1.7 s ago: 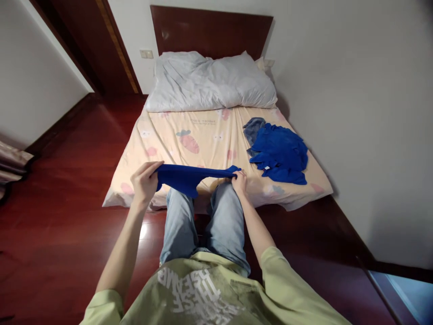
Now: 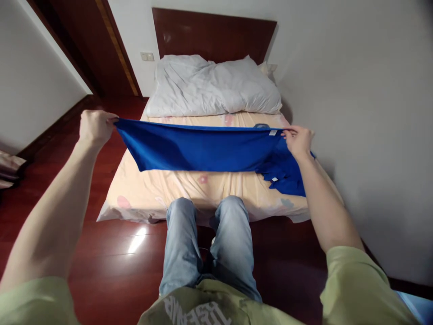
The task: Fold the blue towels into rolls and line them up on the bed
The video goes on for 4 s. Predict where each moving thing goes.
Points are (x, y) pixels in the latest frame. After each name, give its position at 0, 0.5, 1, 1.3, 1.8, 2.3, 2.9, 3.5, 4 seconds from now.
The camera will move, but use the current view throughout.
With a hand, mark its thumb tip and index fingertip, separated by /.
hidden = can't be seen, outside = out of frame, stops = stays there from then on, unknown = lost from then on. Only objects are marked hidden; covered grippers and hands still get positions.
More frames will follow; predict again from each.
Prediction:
blue towel: (200, 147) (199, 167) (200, 180) (200, 180) (198, 183) (197, 181) (200, 178) stops
left hand: (114, 119)/(117, 117) (140, 185)/(144, 183) (145, 201)/(147, 201) (147, 183)/(147, 183) (155, 160)/(152, 159) (158, 160)/(152, 162) (173, 166)/(169, 164) (178, 178)/(175, 169) (159, 192)/(152, 185)
right hand: (280, 129)/(280, 131) (255, 184)/(252, 183) (256, 200)/(252, 198) (256, 183)/(253, 181) (245, 163)/(247, 163) (240, 161)/(243, 161) (231, 162)/(232, 158) (228, 173)/(231, 166) (246, 189)/(251, 183)

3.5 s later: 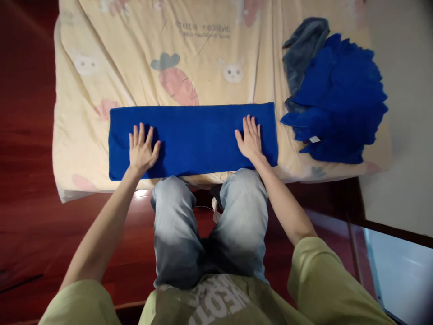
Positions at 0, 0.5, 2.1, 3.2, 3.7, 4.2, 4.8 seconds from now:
blue towel: (194, 140) (194, 140) (194, 140) (197, 140) (196, 125) hidden hidden
left hand: (158, 143)/(150, 127) (132, 169)/(117, 157) (201, 180)/(207, 174) (198, 101)/(199, 99) (183, 2)/(181, 8) unknown
right hand: (239, 131)/(244, 118) (263, 155)/(270, 144) (196, 174)/(197, 183) (203, 172)/(201, 178) (260, 155)/(249, 153) unknown

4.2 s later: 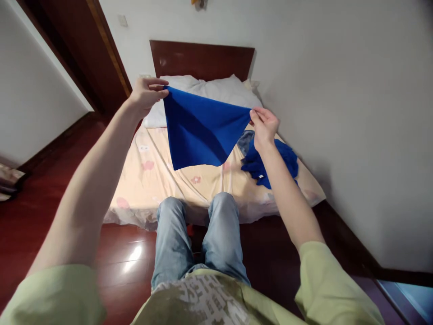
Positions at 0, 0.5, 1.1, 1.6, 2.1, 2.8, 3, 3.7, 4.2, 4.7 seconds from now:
blue towel: (202, 127) (207, 127) (205, 142) (195, 155) (194, 159) (194, 179) stops
left hand: (169, 93)/(167, 85) (157, 81)/(151, 76) (153, 105)/(151, 101) (170, 128)/(165, 128) (172, 169)/(172, 169) (170, 199)/(171, 197) (173, 195)/(172, 195) (185, 178)/(181, 173) (186, 179)/(181, 173) (180, 187)/(178, 180)
right hand: (251, 107)/(249, 108) (265, 82)/(264, 80) (253, 101)/(258, 97) (221, 128)/(226, 126) (214, 164)/(217, 166) (216, 199)/(214, 196) (213, 194)/(215, 191) (211, 163)/(211, 161) (213, 162)/(210, 161) (209, 181)/(211, 174)

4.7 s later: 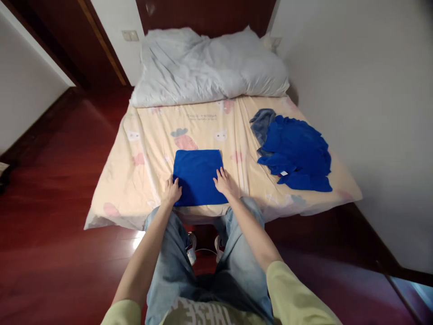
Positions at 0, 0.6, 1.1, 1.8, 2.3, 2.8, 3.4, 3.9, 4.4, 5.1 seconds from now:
left hand: (180, 186)/(177, 177) (171, 202)/(173, 195) (171, 207)/(171, 201) (172, 207)/(169, 206) (185, 183)/(182, 174) (180, 157)/(177, 153) (181, 151)/(177, 150) (189, 162)/(185, 154) (189, 208)/(191, 195) (172, 203)/(180, 196)
right hand: (216, 178)/(218, 169) (228, 198)/(226, 193) (232, 203)/(228, 200) (231, 203)/(230, 201) (211, 187)/(212, 176) (219, 156)/(220, 153) (219, 146)/(220, 150) (213, 158)/(214, 150) (215, 200)/(210, 190) (230, 199)/(222, 193)

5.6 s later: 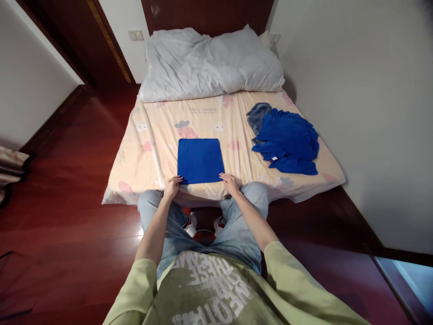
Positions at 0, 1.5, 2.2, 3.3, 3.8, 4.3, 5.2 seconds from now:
left hand: (177, 183)/(184, 181) (176, 174)/(178, 175) (177, 171)/(177, 172) (182, 178)/(186, 175) (182, 178)/(186, 173) (179, 187)/(184, 184) (177, 177)/(179, 175)
right hand: (224, 180)/(216, 177) (223, 172)/(222, 172) (223, 169)/(224, 174) (223, 176)/(216, 173) (223, 177)/(217, 172) (224, 185)/(216, 181) (224, 175)/(224, 173)

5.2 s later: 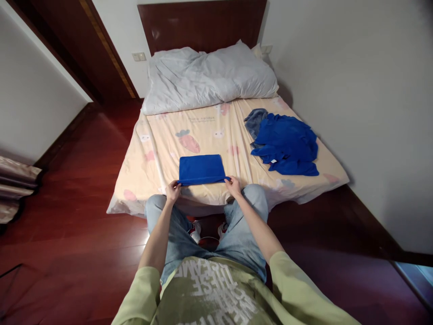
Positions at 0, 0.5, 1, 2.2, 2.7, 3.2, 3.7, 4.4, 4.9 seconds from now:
blue towel: (202, 170) (203, 174) (202, 174) (201, 177) (202, 174) (203, 179) stops
right hand: (225, 179)/(225, 178) (225, 178)/(226, 181) (224, 179)/(225, 180) (227, 188)/(217, 184) (226, 183)/(223, 180) (225, 179)/(226, 182) (224, 180)/(225, 180) (228, 187)/(220, 182) (225, 177)/(225, 177)

